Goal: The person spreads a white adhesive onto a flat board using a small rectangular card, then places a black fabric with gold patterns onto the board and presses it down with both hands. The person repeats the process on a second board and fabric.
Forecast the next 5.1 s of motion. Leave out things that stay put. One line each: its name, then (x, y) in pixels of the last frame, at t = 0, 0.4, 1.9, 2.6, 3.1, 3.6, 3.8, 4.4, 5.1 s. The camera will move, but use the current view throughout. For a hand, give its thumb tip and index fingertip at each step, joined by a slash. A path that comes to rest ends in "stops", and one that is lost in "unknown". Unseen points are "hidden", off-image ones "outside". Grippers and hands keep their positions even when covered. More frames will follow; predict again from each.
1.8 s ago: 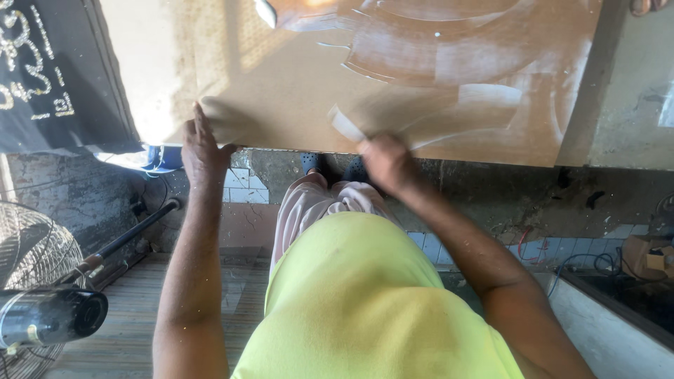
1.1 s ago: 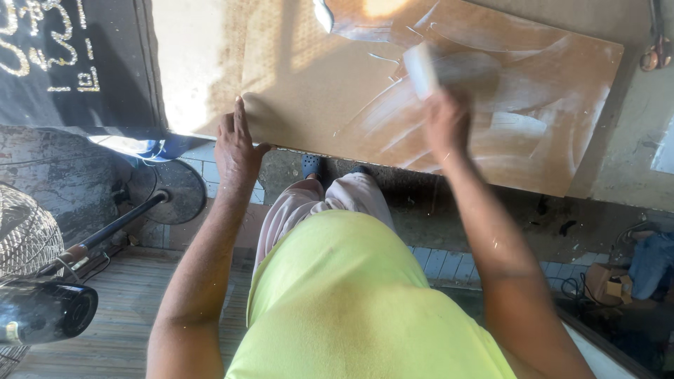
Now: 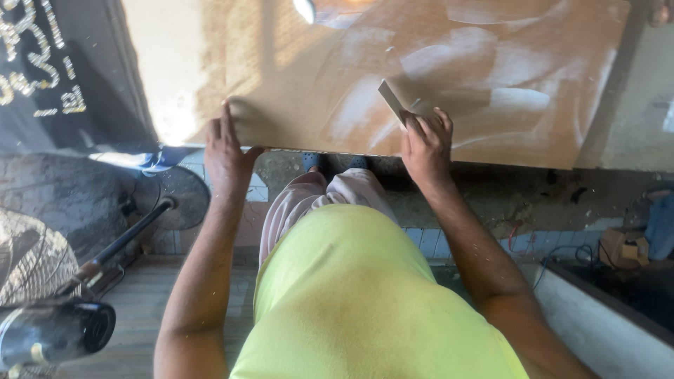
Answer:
glue-coated brown board: (416, 72) (416, 72) (416, 72) (416, 72) (416, 72) (430, 93) (443, 85) (435, 91) (389, 63)
small rectangular spreader card: (395, 102) (488, 106) (309, 137) (261, 81) (220, 120) (334, 136) (403, 160) (573, 187) (548, 178)
left hand: (265, 153)/(220, 103) (273, 144)/(236, 93) (228, 53)/(223, 52) (223, 53)/(219, 52) (226, 47)/(222, 44) (245, 42)/(234, 41) (255, 45)/(241, 45) (203, 91)/(181, 90) (386, 180)/(387, 182)
right hand: (398, 139)/(395, 131) (486, 138)/(490, 137) (326, 162)/(323, 143) (259, 120)/(259, 112) (252, 138)/(255, 127) (339, 161)/(340, 158) (400, 180)/(396, 174) (567, 210)/(558, 203) (547, 201)/(535, 196)

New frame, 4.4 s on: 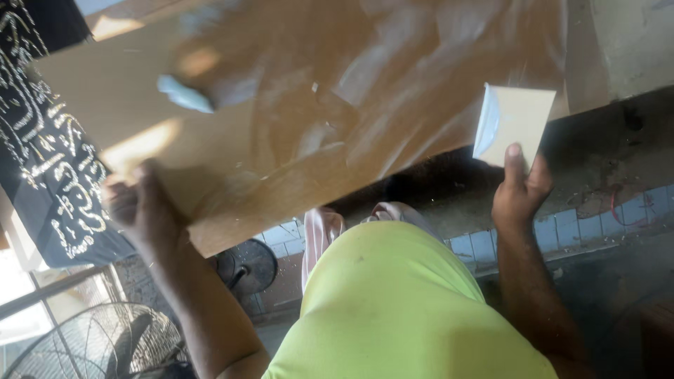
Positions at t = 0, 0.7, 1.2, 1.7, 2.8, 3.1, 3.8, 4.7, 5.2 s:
glue-coated brown board: (326, 95) (341, 80) (341, 94) (349, 96) (362, 81) (393, 53) (445, 89) (329, 68) (337, 70)
small rectangular spreader card: (514, 124) (484, 124) (402, 134) (442, 109) (390, 152) (410, 158) (595, 209) (518, 87) (429, 167)
left hand: (147, 165)/(135, 169) (360, 181)/(367, 182) (286, 165)/(282, 148) (290, 147)/(292, 135) (300, 137)/(303, 127) (342, 162)/(355, 147) (293, 89)/(259, 60) (229, 187)/(184, 158) (235, 182)/(191, 152)
right hand: (515, 150)/(511, 145) (490, 148)/(484, 147) (410, 159)/(405, 144) (418, 137)/(419, 132) (383, 166)/(381, 159) (412, 171)/(402, 157) (589, 218)/(593, 207) (526, 90)/(523, 84) (455, 160)/(458, 147)

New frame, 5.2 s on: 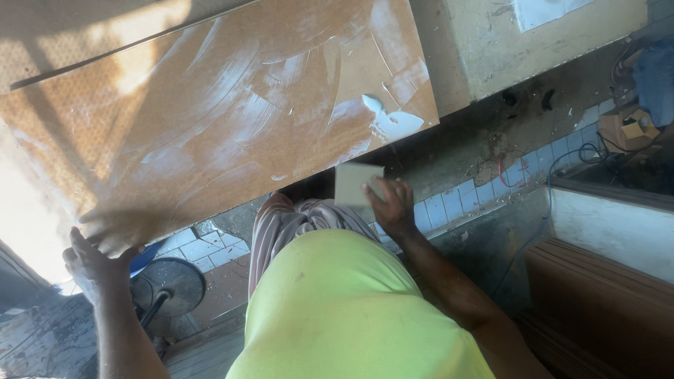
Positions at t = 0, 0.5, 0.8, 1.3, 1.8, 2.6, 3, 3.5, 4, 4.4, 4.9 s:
glue-coated brown board: (232, 118) (232, 118) (232, 118) (232, 118) (232, 118) (232, 118) (222, 147) (224, 114) stops
small rectangular spreader card: (358, 184) (316, 179) (395, 91) (408, 42) (287, 144) (502, 26) stops
black fabric with gold calligraphy: (13, 274) (13, 274) (13, 274) (13, 274) (13, 274) (13, 274) (13, 274) (13, 274) outside outside outside
left hand: (142, 249)/(72, 230) (142, 251)/(67, 232) (144, 250)/(69, 232) (144, 249)/(71, 230) (143, 248)/(71, 231) (137, 257)/(63, 249) (120, 284)/(49, 287) (70, 300)/(25, 305) outside outside outside
right hand: (380, 184)/(380, 173) (345, 185)/(344, 183) (388, 125)/(385, 116) (407, 65)/(404, 64) (309, 153)/(302, 148) (442, 100)/(452, 90) (394, 157)/(408, 138) (360, 167)/(366, 141) (262, 208)/(255, 195) (248, 214)/(246, 206) (64, 328)/(27, 298)

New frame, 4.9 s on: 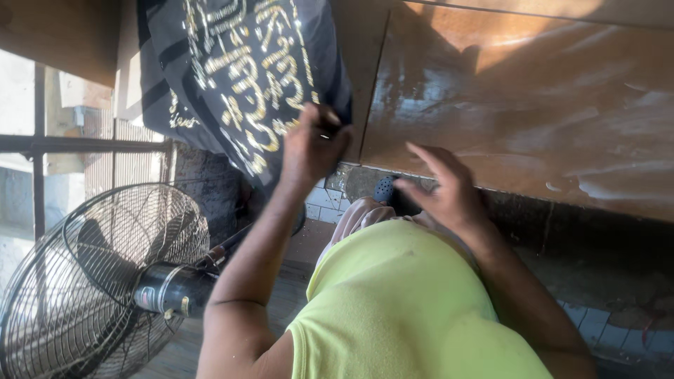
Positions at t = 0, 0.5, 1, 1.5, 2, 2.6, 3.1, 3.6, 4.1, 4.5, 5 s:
black fabric with gold calligraphy: (258, 79) (353, 90) (465, 164) (585, 188) (629, 164) (577, 105) (555, 98) (583, 85) (598, 86) (597, 90) (598, 93)
left hand: (348, 130)/(331, 121) (383, 88)/(423, 75) (345, 32)/(344, 35) (333, 97)/(335, 95) (343, 82)/(337, 71) outside outside outside outside outside outside
right hand: (402, 182)/(415, 145) (453, 191)/(455, 172) outside outside outside outside outside outside outside outside outside

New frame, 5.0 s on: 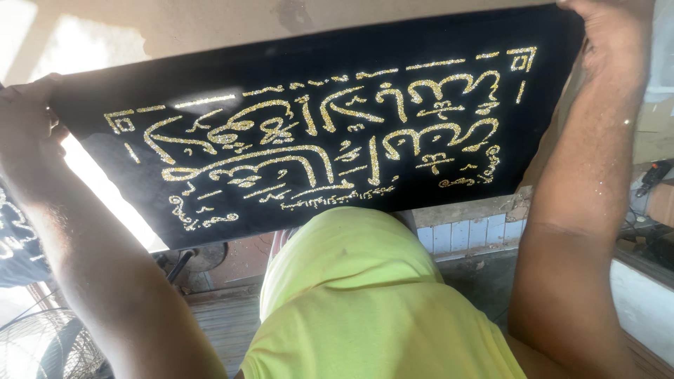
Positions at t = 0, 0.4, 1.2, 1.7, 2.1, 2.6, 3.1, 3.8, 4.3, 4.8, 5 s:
black fabric with gold calligraphy: (332, 132) (350, 133) (355, 132) (348, 132) (344, 129) (343, 125) stops
left hand: (45, 79)/(46, 93) (78, 76)/(78, 88) (90, 69)/(93, 82) (64, 58)/(80, 68) (133, 118)/(129, 117) (136, 127)/(139, 122) (136, 119)/(108, 106) (200, 127)/(146, 101) (207, 118)/(154, 92) (205, 96)/(148, 66) (202, 97)/(144, 66)
right hand: (569, 3)/outside outside outside outside/(592, 8) (551, 96)/(556, 93) (549, 94)/(558, 89) (542, 97)/(565, 91) (468, 105)/(518, 66) (472, 102)/(524, 66) (477, 69)/(526, 24) (482, 69)/(531, 27)

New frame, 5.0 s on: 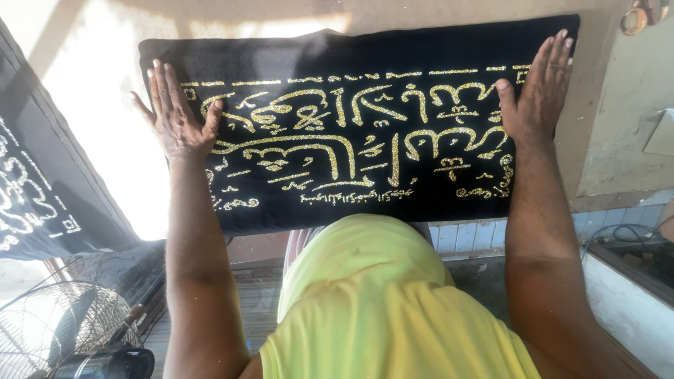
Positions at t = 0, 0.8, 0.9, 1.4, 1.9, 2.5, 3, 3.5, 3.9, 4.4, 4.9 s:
left hand: (218, 98)/(163, 66) (229, 158)/(177, 130) (227, 162)/(176, 134) (230, 177)/(177, 151) (236, 193)/(188, 165) (317, 189)/(270, 156) (547, 215)/(530, 164) (550, 213)/(532, 167) (532, 220)/(503, 170) (450, 212)/(426, 187) (433, 226)/(397, 184)
right hand: (499, 80)/(552, 38) (487, 124)/(542, 87) (489, 125)/(541, 88) (487, 143)/(540, 103) (492, 163)/(541, 121) (502, 166)/(550, 129) unknown

